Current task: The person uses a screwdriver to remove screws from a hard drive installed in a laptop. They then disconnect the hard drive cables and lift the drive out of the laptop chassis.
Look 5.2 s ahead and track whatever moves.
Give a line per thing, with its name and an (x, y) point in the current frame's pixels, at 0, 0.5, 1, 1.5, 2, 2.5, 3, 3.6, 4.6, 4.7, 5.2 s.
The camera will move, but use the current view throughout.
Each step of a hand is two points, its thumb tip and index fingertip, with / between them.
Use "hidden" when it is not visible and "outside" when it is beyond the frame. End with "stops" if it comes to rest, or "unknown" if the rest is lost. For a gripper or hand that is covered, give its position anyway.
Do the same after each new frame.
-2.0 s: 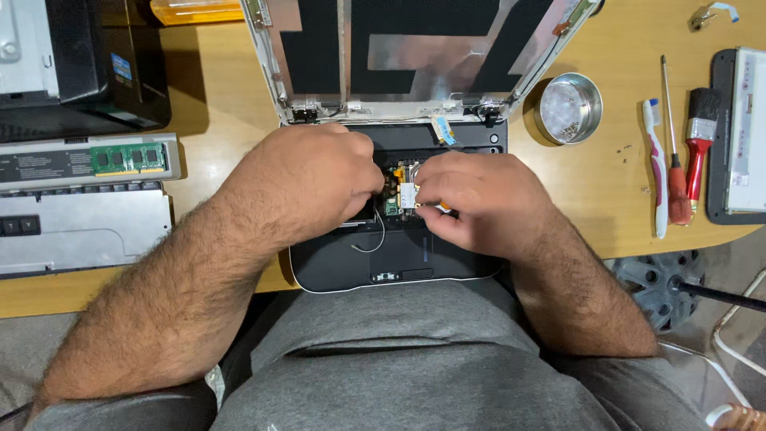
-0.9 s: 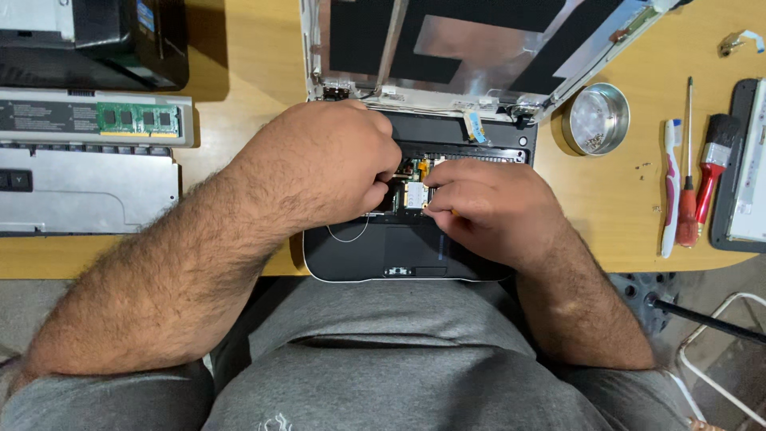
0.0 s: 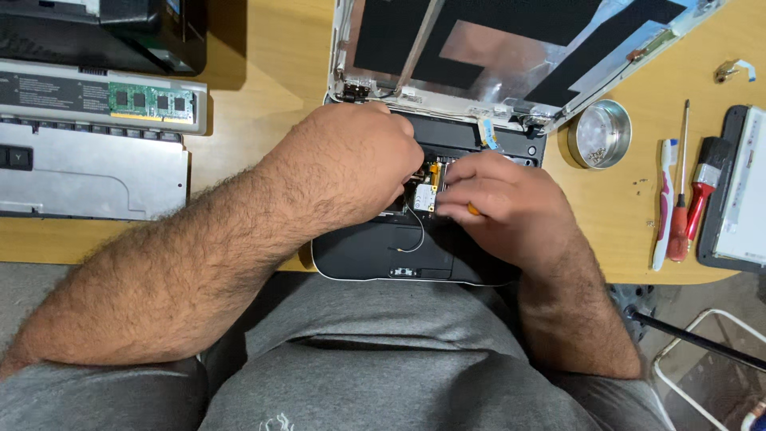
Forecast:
red screwdriver with orange collar: (474, 210) (467, 207) (463, 207) (461, 208) (464, 209) (465, 216) (738, 213) (639, 135) (625, 127) (624, 126) (630, 158)
left hand: (392, 178)/(385, 174) (389, 179)/(382, 177) (391, 179)/(388, 173) (396, 192)/(399, 197) (410, 196)/(402, 191) (430, 237)/(434, 242) (439, 275)/(424, 268) (439, 179)/(443, 178) (414, 190)/(418, 194) (415, 192)/(414, 194) (441, 192)/(461, 185)
right hand: (439, 201)/(440, 204) (443, 195)/(442, 191) (440, 195)/(435, 193) (446, 195)/(447, 205) (444, 199)/(445, 204) (472, 220)/(473, 218) (706, 169)/(709, 173) (622, 127)/(613, 133) (612, 128)/(602, 134) (611, 129)/(602, 134) (597, 142)/(590, 144)

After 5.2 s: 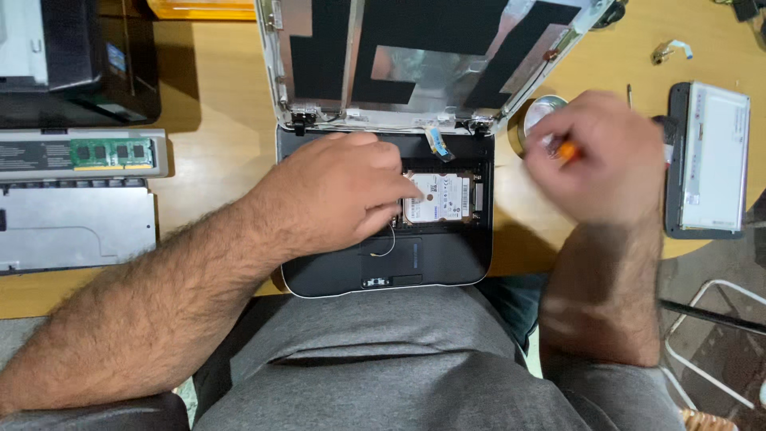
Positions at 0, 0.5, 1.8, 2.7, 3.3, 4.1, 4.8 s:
red screwdriver with orange collar: (567, 151) (462, 206) (501, 195) (494, 191) (444, 212) (416, 216) (400, 215)
left hand: (395, 205)/(412, 196) (418, 204)/(409, 200) (411, 199)/(405, 198) (403, 198)/(410, 184) (370, 208)/(367, 211) (380, 202)/(365, 215) (372, 205)/(365, 211)
right hand: (536, 140)/(530, 142) (414, 192)/(418, 188) (527, 217)/(564, 187) (517, 208)/(563, 167) (457, 216)/(459, 192) (421, 220)/(410, 205) (398, 235)/(409, 213)

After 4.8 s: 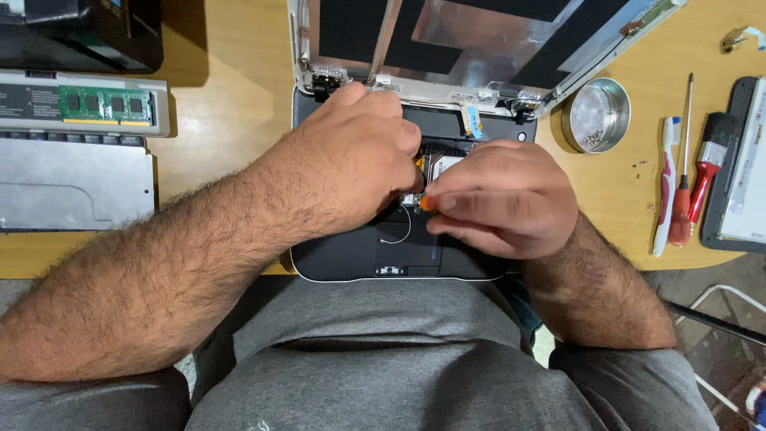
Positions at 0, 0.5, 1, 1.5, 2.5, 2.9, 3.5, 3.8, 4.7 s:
right hand: (426, 225)/(444, 202) (452, 227)/(452, 227) (432, 237)/(472, 211) (438, 229)/(474, 221) (449, 216)/(459, 219) (440, 227)/(468, 219) (443, 228)/(466, 214) (430, 229)/(471, 208) (435, 223)/(469, 218)

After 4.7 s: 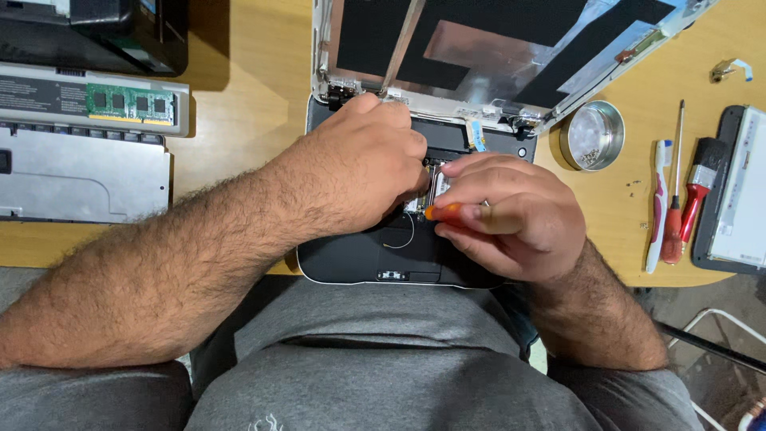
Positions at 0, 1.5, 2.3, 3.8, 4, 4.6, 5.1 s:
thin white antenna wire: (413, 231) (413, 235) (414, 207) (411, 194) (412, 196) (420, 198) hidden
left hand: (401, 180)/(390, 195) (370, 172)/(370, 166) (391, 173)/(382, 164) (385, 176)/(377, 182) (388, 177)/(381, 177) (390, 167)/(390, 175) (401, 196)/(396, 205)
right hand: (439, 229)/(472, 224) (418, 233)/(425, 230) (444, 219)/(434, 233) (438, 216)/(425, 197) (437, 216)/(426, 190) (444, 214)/(434, 205) (437, 205)/(445, 212)

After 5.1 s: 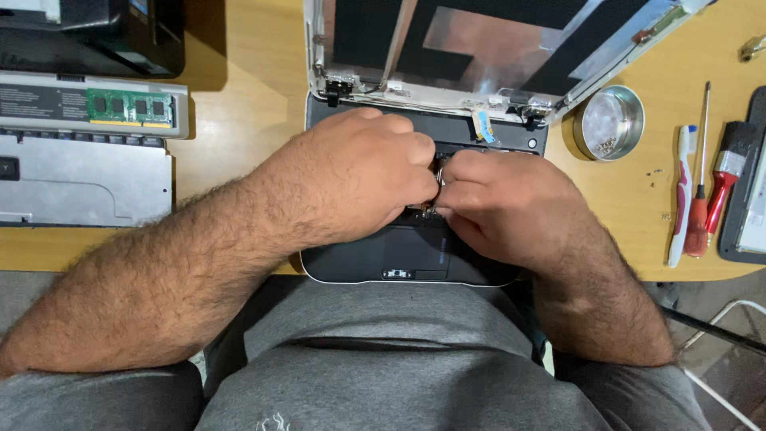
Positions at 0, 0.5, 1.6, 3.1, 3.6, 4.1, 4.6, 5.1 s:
left hand: (406, 192)/(401, 202) (393, 205)/(386, 215) (391, 207)/(400, 215) (385, 196)/(385, 205) (382, 206)/(391, 218) (385, 208)/(389, 225) (387, 211)/(390, 223) (395, 213)/(403, 221)

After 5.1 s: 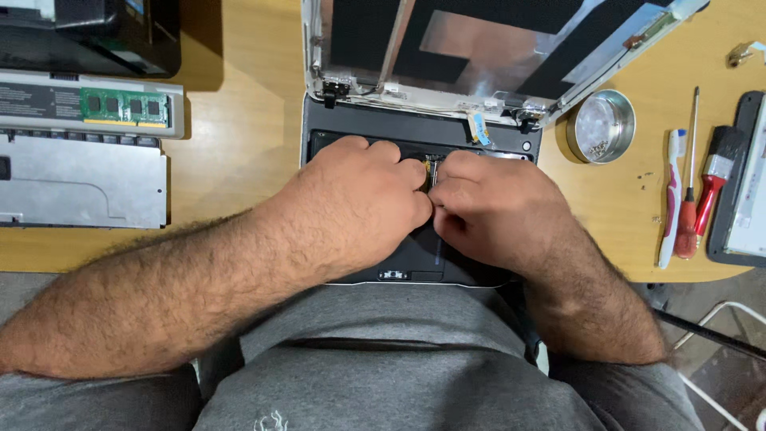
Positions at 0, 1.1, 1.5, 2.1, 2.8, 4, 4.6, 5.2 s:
red screwdriver with orange collar: hidden hidden hidden hidden hidden hidden (500, 201) (479, 209)
thin white antenna wire: hidden (415, 203) (419, 205) hidden hidden (427, 202) (437, 184) (437, 184)
left hand: (391, 214)/(399, 221) (383, 195)/(371, 192) (379, 203)/(375, 198) (378, 203)/(385, 217) (392, 215)/(393, 228) (377, 210)/(383, 222) (368, 208)/(399, 213) (385, 209)/(409, 208)
right hand: (442, 202)/(447, 212) (430, 206)/(436, 216) (437, 202)/(437, 211) (446, 197)/(447, 210) (437, 199)/(444, 213) (453, 203)/(429, 208) (515, 235)/(517, 255) (494, 220)/(488, 218)

